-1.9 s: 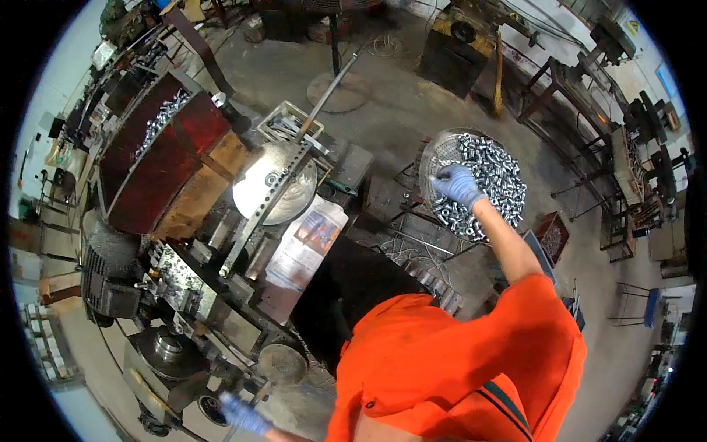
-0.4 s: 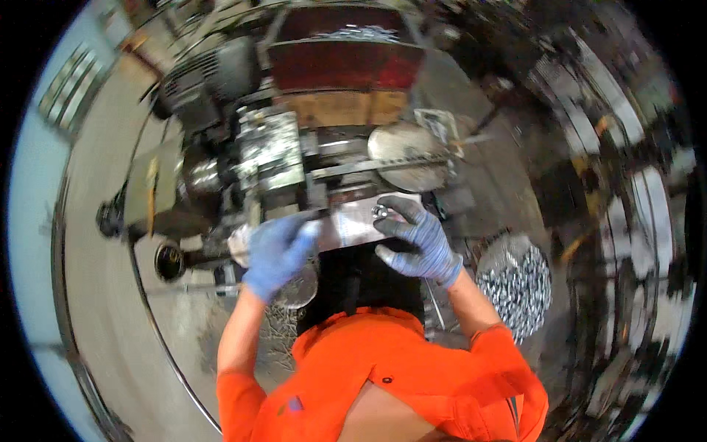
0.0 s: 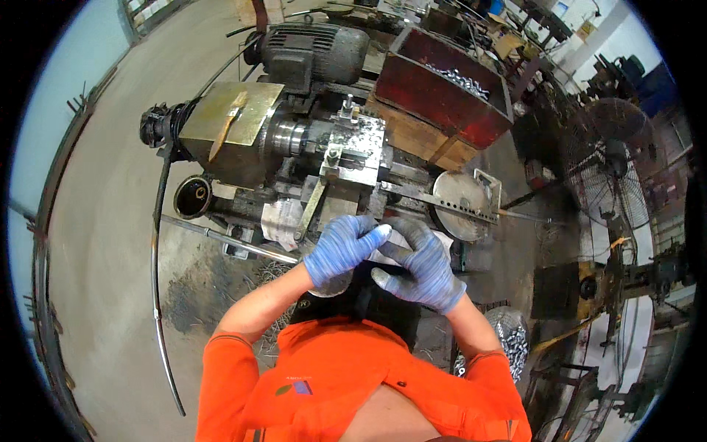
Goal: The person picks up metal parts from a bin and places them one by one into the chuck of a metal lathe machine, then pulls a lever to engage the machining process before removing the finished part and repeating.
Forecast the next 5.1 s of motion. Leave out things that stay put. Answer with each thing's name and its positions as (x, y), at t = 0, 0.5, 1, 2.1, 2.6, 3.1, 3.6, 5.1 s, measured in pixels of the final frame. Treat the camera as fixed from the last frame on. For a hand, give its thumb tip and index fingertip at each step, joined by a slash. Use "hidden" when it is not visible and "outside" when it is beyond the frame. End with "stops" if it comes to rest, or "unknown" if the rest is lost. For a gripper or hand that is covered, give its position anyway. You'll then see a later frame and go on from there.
long steel chuck lever: (156, 265) (156, 265) (151, 247) (155, 267) (124, 252) (142, 274) (137, 260) (137, 260)
steel carriage feed lever: (525, 218) (525, 218) (525, 218) (525, 218) hidden hidden hidden (508, 283)
left hand: (389, 233)/(380, 237) (346, 206)/(348, 220) (151, 243)/(146, 241) (164, 291)/(155, 294) (116, 275)/(115, 274) (142, 281)/(140, 285) (211, 257)/(200, 253) (184, 213)/(188, 216)
right hand: (381, 275)/(382, 246) (347, 247)/(342, 226) (305, 165)/(324, 158) (300, 156)/(318, 143) (309, 151)/(324, 143) (308, 146)/(323, 140) (381, 150)/(382, 143) (523, 326)/(527, 329)

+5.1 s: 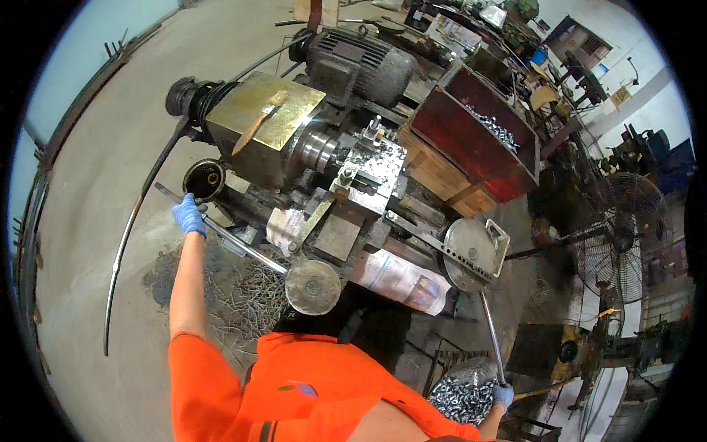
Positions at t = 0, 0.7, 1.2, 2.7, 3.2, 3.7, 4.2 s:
left hand: (191, 191)/(193, 195) (190, 192)/(192, 195) (190, 192)/(192, 194) (205, 199)/(207, 202) stops
right hand: (498, 382)/(501, 386) (484, 390)/(491, 394) (483, 391)/(491, 393) (480, 395)/(489, 396) (478, 397)/(487, 401) (477, 397)/(483, 402) (475, 400)/(483, 404)

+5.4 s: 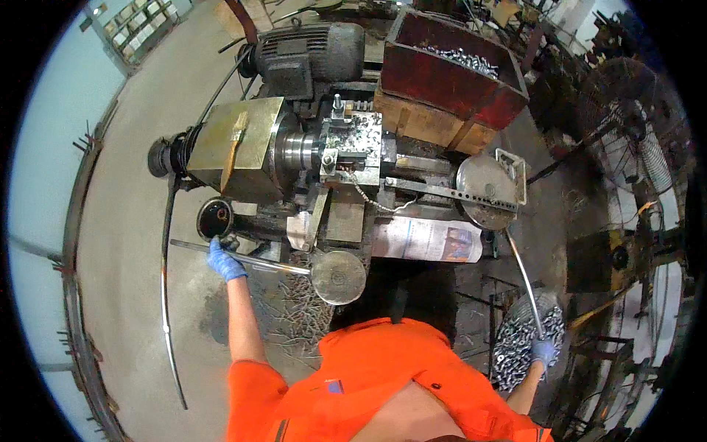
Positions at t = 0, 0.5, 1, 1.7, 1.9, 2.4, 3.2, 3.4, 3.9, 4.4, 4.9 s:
small shiny metal part: hidden hidden hidden (305, 152) (305, 152) (305, 152) (305, 152) (305, 152) (346, 120) (395, 87) (449, 57)
long steel chuck lever: (165, 276) (165, 276) (165, 276) (165, 276) (165, 276) (165, 276) (165, 276) (165, 276) (171, 282) (187, 283) (171, 286)
steel carriage feed lever: (527, 284) (520, 267) (545, 205) (555, 190) stops
curly metal shaving: (378, 206) (378, 206) (378, 206) (378, 206) (376, 193) (472, 325) hidden hidden hidden hidden hidden
left hand: (215, 236)/(222, 235) (214, 237)/(219, 236) (220, 240)/(227, 242) (223, 238)/(230, 240) (223, 235)/(233, 237) (255, 259)/(250, 258) (264, 264)/(260, 264) (229, 268)/(223, 264) (173, 286)/(174, 296) (198, 287)/(189, 292) (197, 191)/(177, 179)
right hand: (536, 338)/(545, 343) (528, 300)/(538, 299) (557, 206)/(567, 203) (409, 234)/(408, 215) (388, 230)/(394, 209) (473, 323)/(484, 324) (497, 278)/(503, 277) (452, 199)/(459, 193) (298, 169)/(318, 157) (297, 165)/(321, 153) (439, 58)/(449, 38)

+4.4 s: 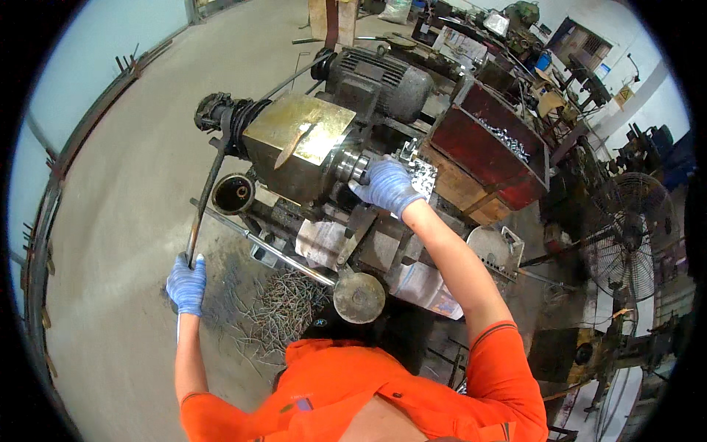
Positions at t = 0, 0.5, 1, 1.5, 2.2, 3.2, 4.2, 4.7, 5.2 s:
small shiny metal part: (468, 156) (516, 150) hidden hidden hidden hidden hidden hidden hidden
small shiny metal part: hidden hidden hidden hidden hidden hidden (417, 280) (414, 281) (384, 278)
wooden-handled brush: (294, 141) (294, 141) (358, 179) (343, 175) (286, 138) stops
left hand: (199, 257)/(186, 257) (260, 165)/(242, 142) (352, 197)/(351, 183) (330, 194)/(329, 182) (280, 230)/(270, 223) (289, 231)/(278, 225) (411, 270)/(411, 260) (408, 277)/(404, 260) (378, 275)/(373, 268)
right hand: (353, 183)/(375, 181) (508, 147)/(520, 133) (473, 279)/(480, 269) (481, 295)/(486, 288) (488, 383)/(489, 390) (492, 365)/(493, 372) (393, 294)/(397, 286) (393, 297)/(397, 292) (375, 295)/(384, 290)

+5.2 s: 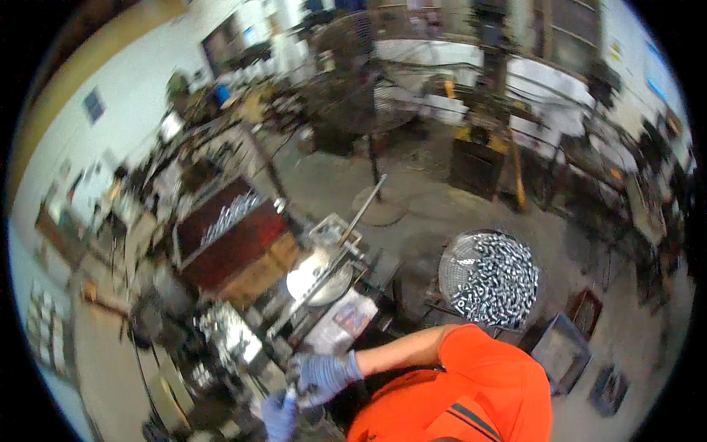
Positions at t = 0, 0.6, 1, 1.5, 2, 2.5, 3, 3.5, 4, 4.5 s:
small shiny metal part: (292, 393) (217, 371) (223, 369) (221, 369) (220, 368) (218, 368) (218, 368) (218, 368) hidden hidden
steel carriage feed lever: (362, 210) (362, 210) (362, 210) (362, 210) (362, 210) (362, 210) (368, 234) (379, 215) (438, 233) (442, 242)
steel lathe tool carriage: (233, 335) (233, 335) (233, 335) (233, 335) (233, 335) (233, 335) (233, 335) (248, 335) stops
left hand: (293, 393)/(292, 390) outside outside outside outside outside outside outside outside outside
right hand: (306, 402)/(307, 393) (236, 383)/(234, 369) (231, 379)/(235, 364) (228, 387)/(228, 368) (225, 390)/(228, 369) (231, 367)/(237, 352) (342, 249)/(346, 241) (383, 220)/(383, 205) (477, 234)/(482, 230) (485, 253)/(492, 245)

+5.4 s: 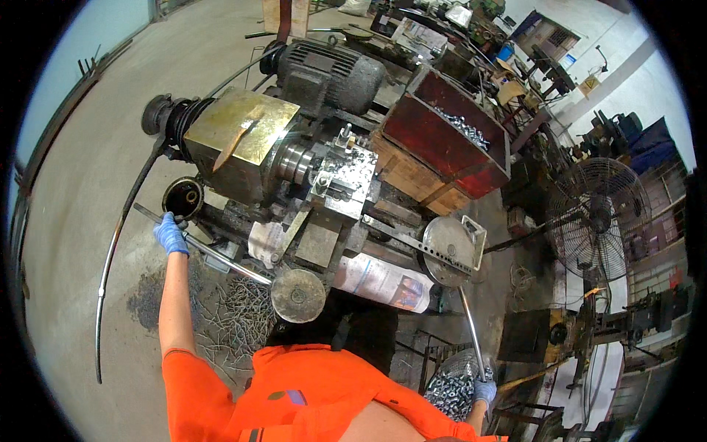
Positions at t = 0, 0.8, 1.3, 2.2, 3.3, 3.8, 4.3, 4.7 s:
right hand: (480, 379)/(485, 386) (476, 383)/(482, 387) (474, 385)/(481, 389) (472, 387)/(480, 391) (468, 390)/(475, 393) (468, 391)/(475, 395) (468, 392)/(474, 396) (463, 367)/(476, 366)

